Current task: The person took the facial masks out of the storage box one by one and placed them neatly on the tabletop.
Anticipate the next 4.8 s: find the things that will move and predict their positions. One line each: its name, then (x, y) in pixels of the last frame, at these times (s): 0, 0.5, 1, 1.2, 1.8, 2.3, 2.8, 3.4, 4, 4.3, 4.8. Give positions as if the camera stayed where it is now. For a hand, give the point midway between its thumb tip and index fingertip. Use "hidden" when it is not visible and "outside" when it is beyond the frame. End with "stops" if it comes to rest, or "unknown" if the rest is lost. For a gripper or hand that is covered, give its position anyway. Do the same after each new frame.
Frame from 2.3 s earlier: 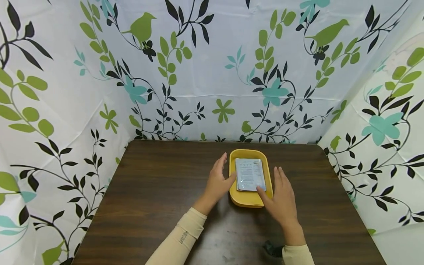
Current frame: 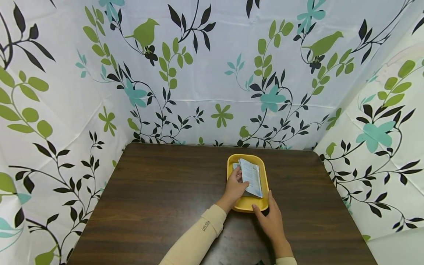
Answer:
light blue mask packet with printed text: (250, 177) (252, 178) (252, 178) (252, 177) (252, 175) (247, 167) (226, 150) (208, 163) (208, 172) stops
left hand: (240, 174) (244, 174) (244, 174) (245, 174) (243, 172) (236, 164) (213, 150) (197, 162) (199, 175) (199, 177) (208, 163)

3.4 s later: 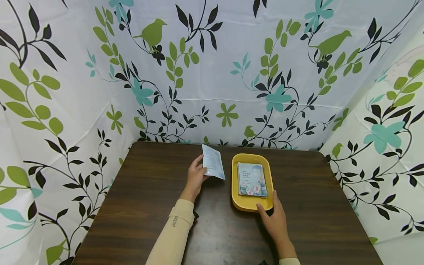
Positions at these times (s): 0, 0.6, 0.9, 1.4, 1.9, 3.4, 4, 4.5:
light blue mask packet with printed text: (213, 162) (212, 170) stops
left hand: (202, 161) (203, 174) (204, 176) (213, 162) (233, 154) (249, 174) stops

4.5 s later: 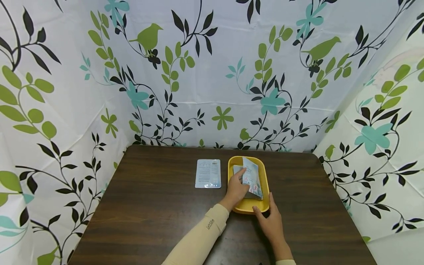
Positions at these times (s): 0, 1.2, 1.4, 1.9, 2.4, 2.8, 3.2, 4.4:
blue mask packet with pink flowers: (252, 177) (211, 148) (202, 152) (192, 168) (192, 171) stops
left hand: (244, 175) (202, 150) (193, 155) (182, 168) (183, 173) (186, 176) (185, 172) (226, 152)

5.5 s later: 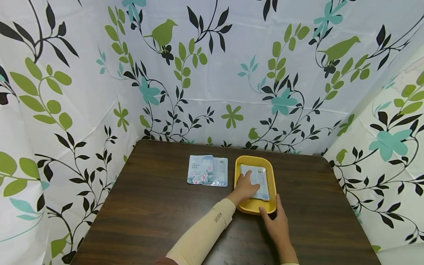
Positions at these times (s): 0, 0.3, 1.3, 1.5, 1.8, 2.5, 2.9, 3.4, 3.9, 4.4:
light blue mask packet with printed text: (254, 182) (257, 181) (259, 179) (260, 178) (264, 166) (252, 138) (215, 137) (194, 149) (187, 164) (185, 169)
left hand: (251, 176) (251, 175) (253, 177) (253, 175) (256, 165) (241, 140) (205, 138) (184, 149) (177, 163) (175, 169)

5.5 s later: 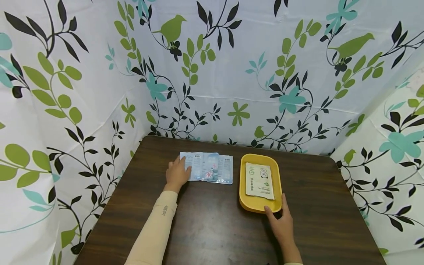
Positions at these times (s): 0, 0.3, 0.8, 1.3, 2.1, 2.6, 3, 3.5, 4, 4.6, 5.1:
cream mask packet with green print: (259, 181) (259, 181) (259, 181) (259, 181) (260, 183) (259, 184) (260, 183) (263, 182) (263, 180) (264, 177) (261, 168)
left hand: (185, 161) (192, 150) (216, 142) (245, 150) (255, 168) (255, 173) (256, 175) (258, 175) (256, 178) (254, 175) (251, 166)

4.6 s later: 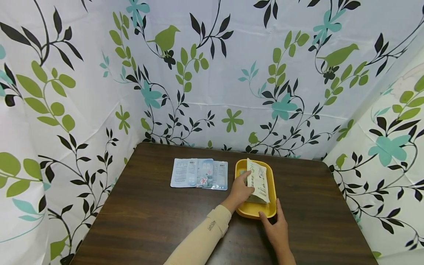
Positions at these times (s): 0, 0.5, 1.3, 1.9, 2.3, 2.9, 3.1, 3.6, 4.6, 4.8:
cream mask packet with green print: (258, 180) (255, 171) (219, 169) (188, 187) stops
left hand: (249, 179) (245, 170) (207, 171) (177, 189) (176, 192) (178, 194) (178, 192) (185, 176) (241, 157) (248, 163)

